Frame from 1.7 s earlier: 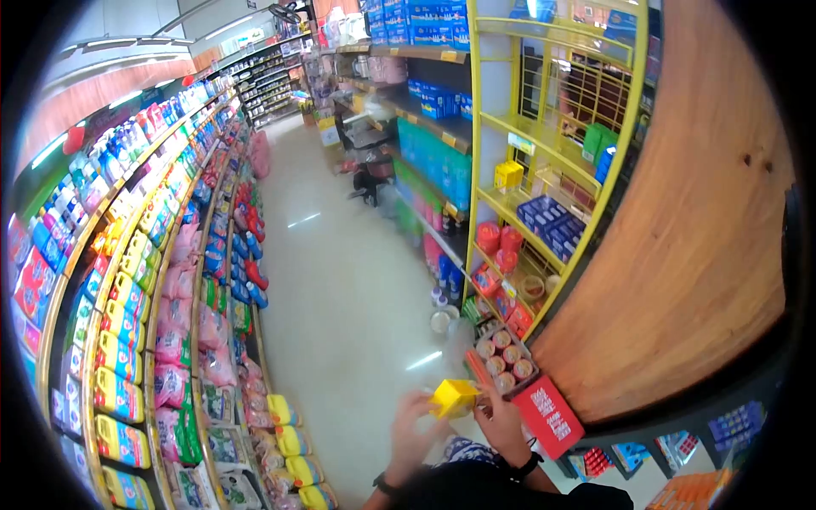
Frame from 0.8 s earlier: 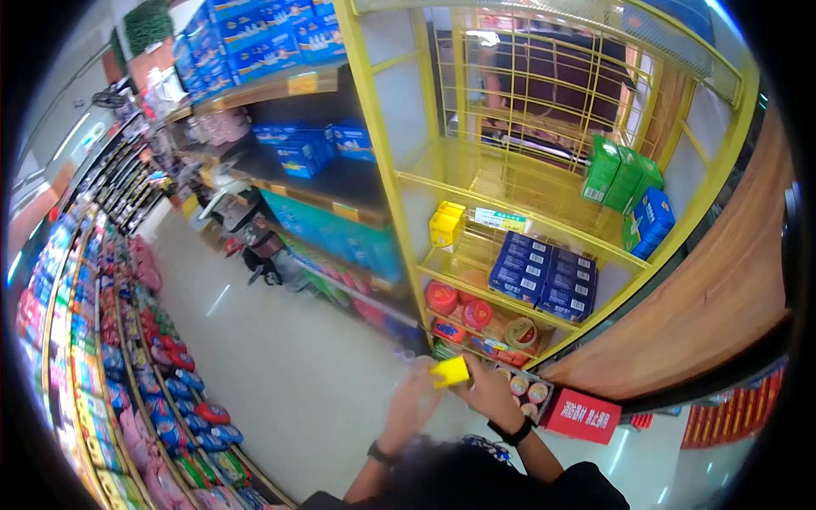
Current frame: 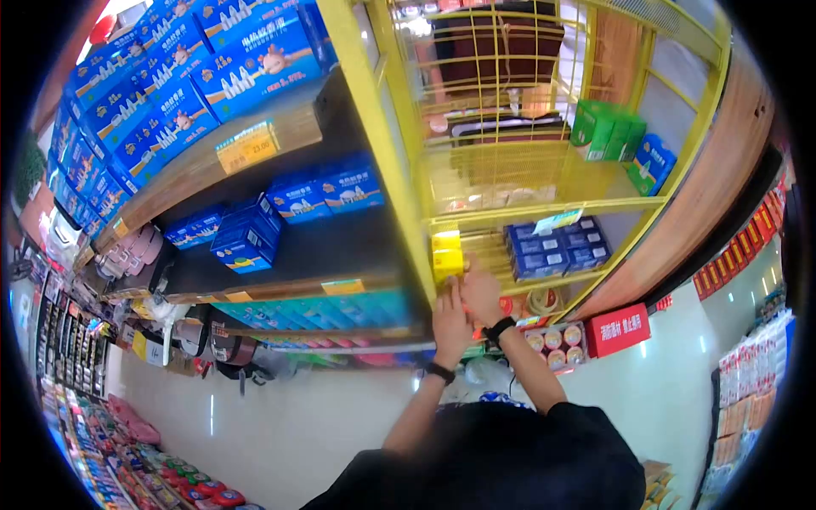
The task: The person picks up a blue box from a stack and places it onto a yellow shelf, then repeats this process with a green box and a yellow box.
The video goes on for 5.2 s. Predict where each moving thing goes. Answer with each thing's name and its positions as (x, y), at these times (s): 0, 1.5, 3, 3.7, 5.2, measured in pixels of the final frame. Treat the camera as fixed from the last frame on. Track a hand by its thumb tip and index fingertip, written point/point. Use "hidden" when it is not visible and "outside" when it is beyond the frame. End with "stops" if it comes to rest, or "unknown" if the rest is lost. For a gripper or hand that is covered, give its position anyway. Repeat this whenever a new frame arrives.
left hand: (467, 312)/(452, 278) (491, 338)/(481, 330) (738, 400)/(735, 401) unknown
right hand: (457, 278)/(465, 256) (642, 397)/(645, 389) (743, 415)/(742, 415) unknown

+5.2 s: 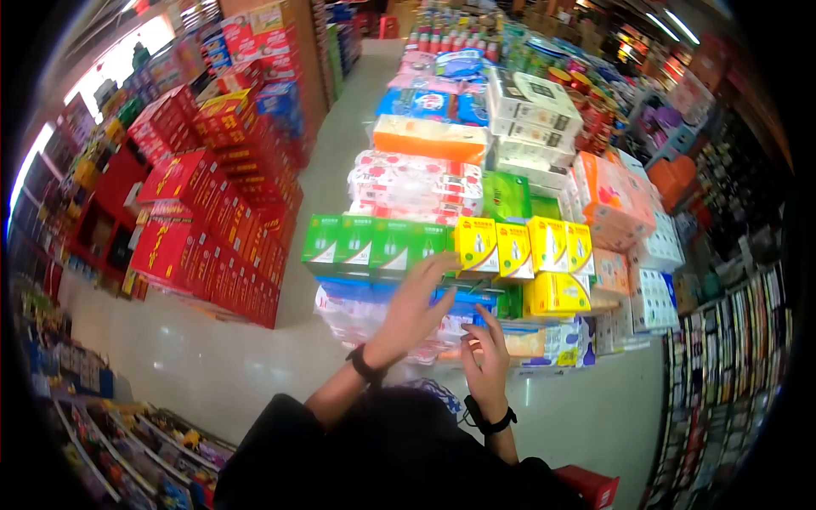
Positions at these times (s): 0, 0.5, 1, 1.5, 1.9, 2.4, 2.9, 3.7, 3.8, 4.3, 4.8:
small yellow box: (476, 246) (477, 245) (393, 269) (254, 496) outside outside hidden hidden hidden hidden hidden
left hand: (452, 293)/(456, 265) (472, 244)/(464, 209) (383, 301)/(366, 273) outside outside outside unknown
right hand: (465, 343)/(464, 328) (474, 327)/(468, 312) (418, 349)/(408, 335) (304, 489)/(292, 491) outside outside unknown

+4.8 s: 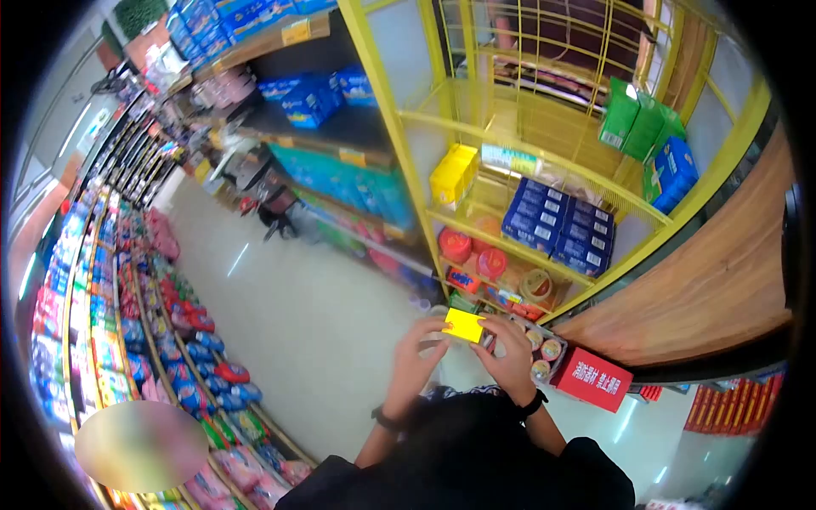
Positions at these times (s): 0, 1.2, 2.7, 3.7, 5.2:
small yellow box: (464, 325) (402, 154) (494, 259) hidden hidden
left hand: (448, 342)/(446, 324) (414, 221)/(419, 203) (552, 468)/(563, 468) outside unknown
right hand: (473, 346)/(483, 322) (444, 215)/(452, 193) (554, 488)/(561, 484) outside unknown

